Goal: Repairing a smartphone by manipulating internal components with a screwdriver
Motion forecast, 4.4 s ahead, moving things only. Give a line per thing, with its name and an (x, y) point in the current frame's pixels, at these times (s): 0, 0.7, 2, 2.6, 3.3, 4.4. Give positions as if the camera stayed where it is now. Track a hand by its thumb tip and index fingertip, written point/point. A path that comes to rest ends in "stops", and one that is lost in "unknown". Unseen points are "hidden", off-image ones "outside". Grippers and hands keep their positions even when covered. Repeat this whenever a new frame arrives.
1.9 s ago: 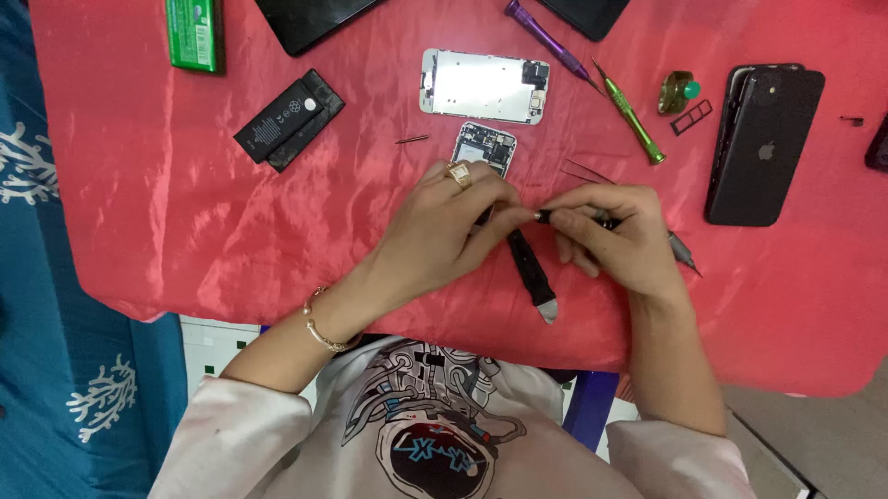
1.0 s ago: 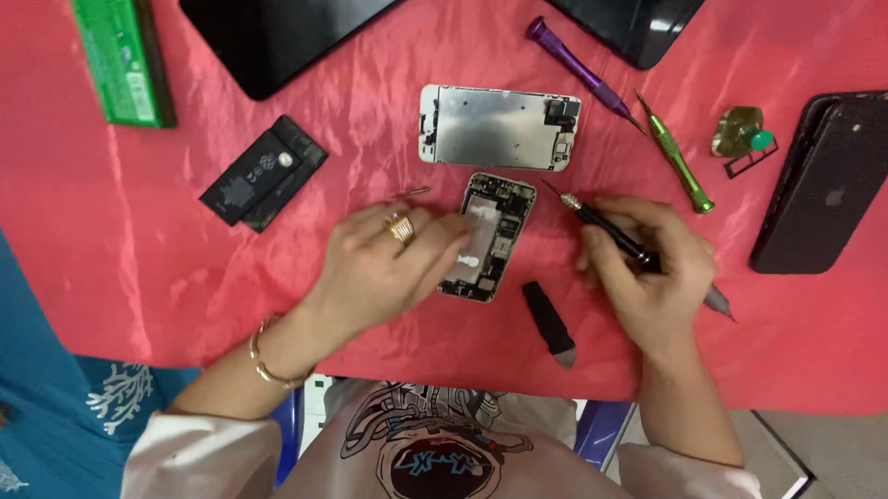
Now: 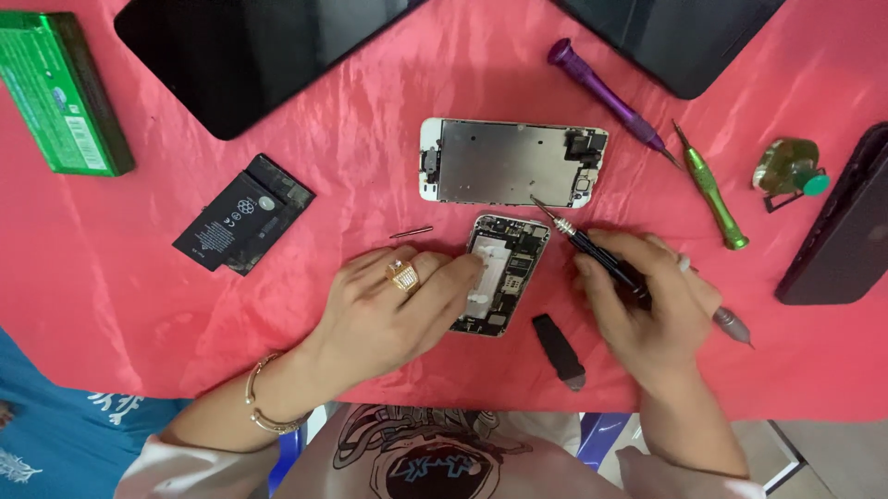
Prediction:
black precision screwdriver with silver collar: (597, 254) (605, 439) outside outside outside outside
left hand: (458, 274)/(474, 265) (494, 422)/(522, 414) outside outside outside outside
right hand: (580, 250)/(587, 241) (595, 425)/(609, 393) outside/(586, 496) outside outside outside

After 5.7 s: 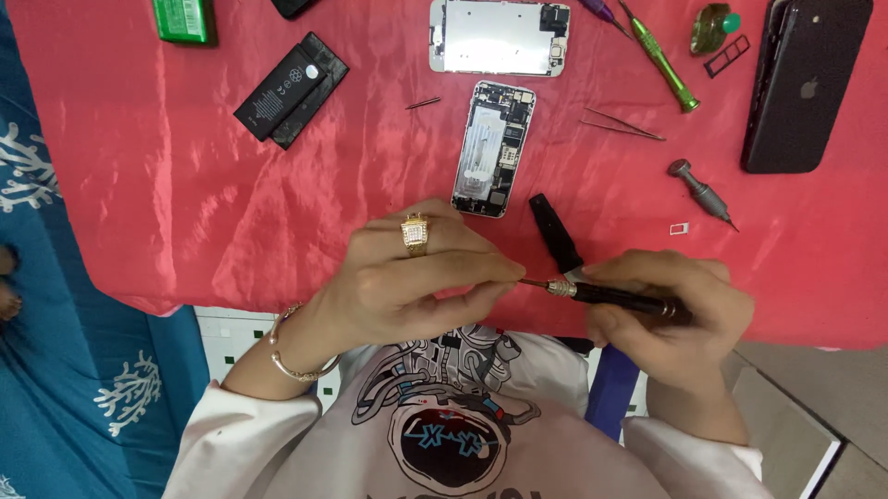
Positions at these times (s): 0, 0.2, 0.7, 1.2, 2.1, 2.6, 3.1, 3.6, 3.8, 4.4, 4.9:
black precision screwdriver with silver collar: (602, 295) (603, 285) (562, 211) (543, 181) (535, 179) (508, 172) (513, 175) (514, 175) (521, 174) stops
left hand: (509, 278)/(512, 270) (513, 271)/(511, 248) (474, 211)/(460, 174) (487, 203)/(465, 170) (479, 190)/(462, 167) (474, 191)/(457, 162) (469, 193)/(452, 164) (465, 191)/(452, 163) (459, 183)/(448, 161) (434, 165)/(441, 154) (427, 151)/(436, 144)
right hand: (591, 301)/(598, 269) (593, 291)/(603, 270) (555, 213)/(554, 197) (536, 179)/(543, 167) (531, 181)/(535, 167) (513, 179)/(524, 165) (513, 178)/(523, 164) (514, 169)/(528, 164) (512, 173)/(547, 175) (519, 161)/(521, 160) (520, 170)/(527, 155)

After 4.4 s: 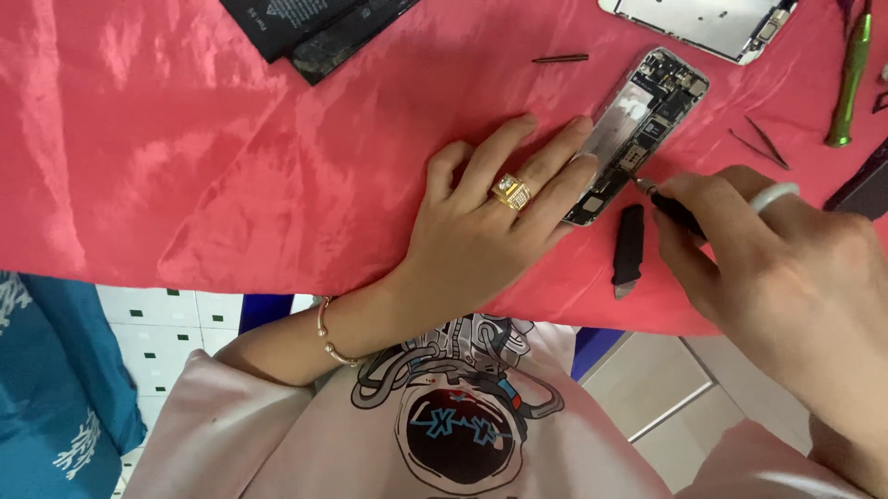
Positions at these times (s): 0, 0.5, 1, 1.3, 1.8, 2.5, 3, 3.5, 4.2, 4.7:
black precision screwdriver with silver collar: (669, 207) (668, 208) (655, 218) (654, 215) (657, 212) (749, 262) (764, 271) (809, 154) (825, 122) (801, 92)
left hand: (564, 175)/(583, 163) (564, 155)/(581, 147) (554, 152)/(568, 138) (550, 151)/(561, 133) (549, 144)/(561, 131) (624, 228)/(636, 193) (732, 251)/(747, 237) outside outside outside
right hand: (675, 192)/(678, 191) (665, 198)/(684, 183) (651, 202)/(667, 200) (635, 203)/(665, 203) (667, 221)/(657, 215) (737, 254)/(743, 233) (744, 265)/(749, 247) (789, 143)/(806, 130) (811, 111)/(812, 94) (784, 88)/(802, 56)

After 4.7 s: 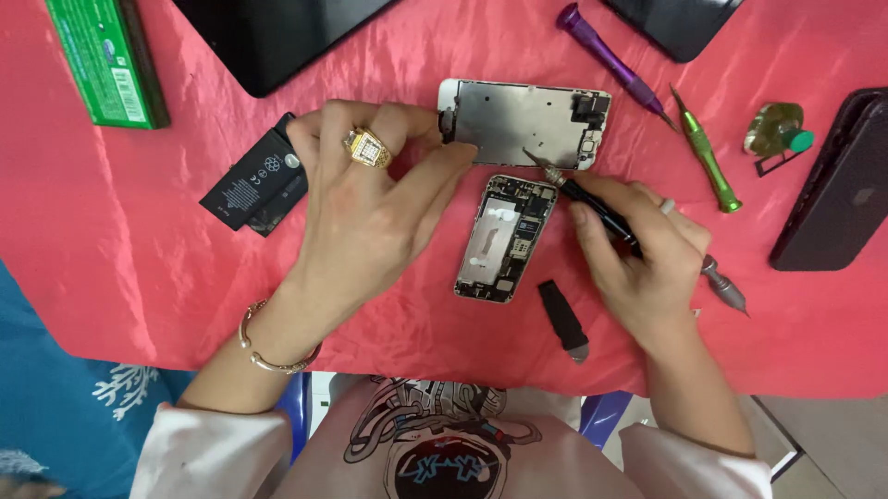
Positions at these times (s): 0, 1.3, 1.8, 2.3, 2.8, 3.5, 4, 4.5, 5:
black precision screwdriver with silver collar: (590, 204) (618, 406) (615, 439) (616, 446) (615, 438) (613, 435) (615, 463) (617, 479) (606, 448)
left hand: (466, 147)/(468, 152) (531, 372)/(546, 361) (529, 395)/(547, 395) (538, 414)/(552, 411) (535, 418)/(551, 423) (542, 432)/(553, 423) (537, 445)/(543, 438) (530, 473)/(539, 469) (535, 459)/(539, 460)
right hand: (576, 202)/(582, 180) (607, 387)/(614, 371) (608, 437)/(619, 397) (609, 439)/(614, 396) (625, 410)/(611, 386) (632, 410)/(596, 387) (636, 452)/(596, 413) (599, 476)/(600, 429) (606, 454)/(584, 421)

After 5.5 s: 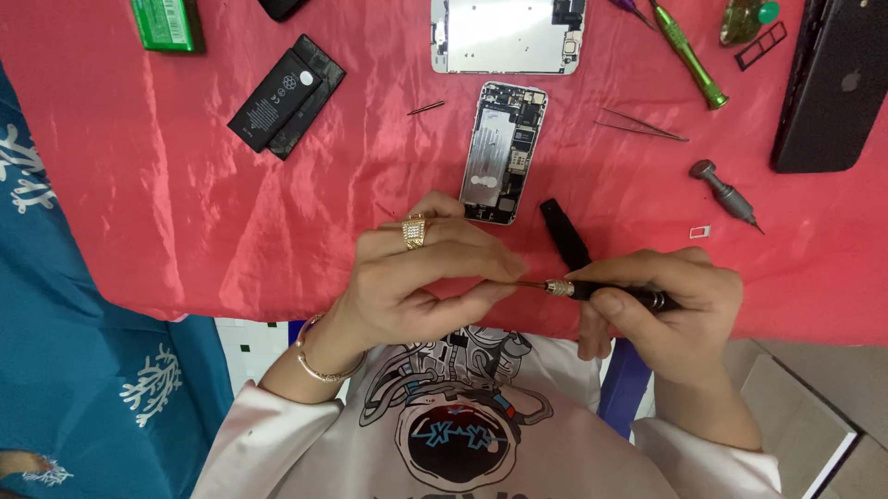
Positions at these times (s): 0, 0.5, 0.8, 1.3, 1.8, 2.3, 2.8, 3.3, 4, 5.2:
black precision screwdriver with silver collar: (594, 291) (595, 294) (593, 295) (589, 303) (592, 309) (586, 309) (583, 302) (600, 219) (569, 197) (561, 194)
left hand: (517, 283)/(515, 266) (510, 285)/(513, 279) (515, 287)/(513, 280) (521, 299)/(513, 292) (519, 300)/(516, 294) (516, 301)/(513, 292) (518, 304)/(518, 279) (476, 195)/(470, 182) (500, 214)/(473, 175) (498, 213)/(471, 173)
right hand: (593, 293)/(576, 276) (596, 296)/(579, 278) (598, 298)/(574, 277) (595, 300)/(555, 289) (586, 316)/(571, 289) (588, 315)/(560, 294) (588, 299)/(558, 292) (590, 210)/(585, 215) (552, 195)/(552, 181) (548, 194)/(546, 184)

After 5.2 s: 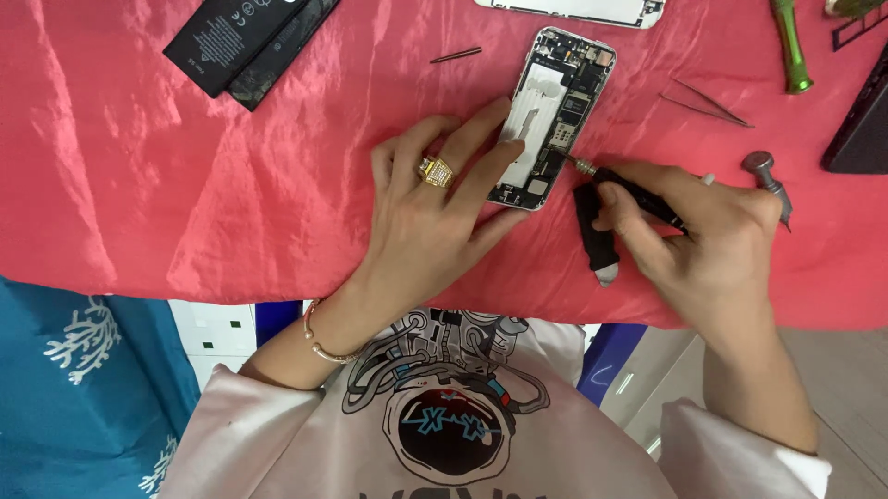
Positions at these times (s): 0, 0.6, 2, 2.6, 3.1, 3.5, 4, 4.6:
black precision screwdriver with silver collar: (627, 189) (599, 179) (570, 169) (567, 160) (577, 152) (563, 150) (561, 149) (558, 143)
left hand: (539, 201)/(512, 147) (536, 206)/(515, 143) (473, 127)/(481, 109) (455, 117)/(478, 95) (479, 113)/(479, 89) (487, 118)/(481, 91) (476, 111)/(475, 89) (455, 110)/(473, 84)
right hand: (612, 186)/(608, 172) (588, 191)/(606, 173) (572, 171)/(591, 156) (571, 162)/(593, 156) (577, 150)/(597, 138) (604, 148)/(577, 131) (586, 143)/(578, 130) (568, 143)/(574, 125)

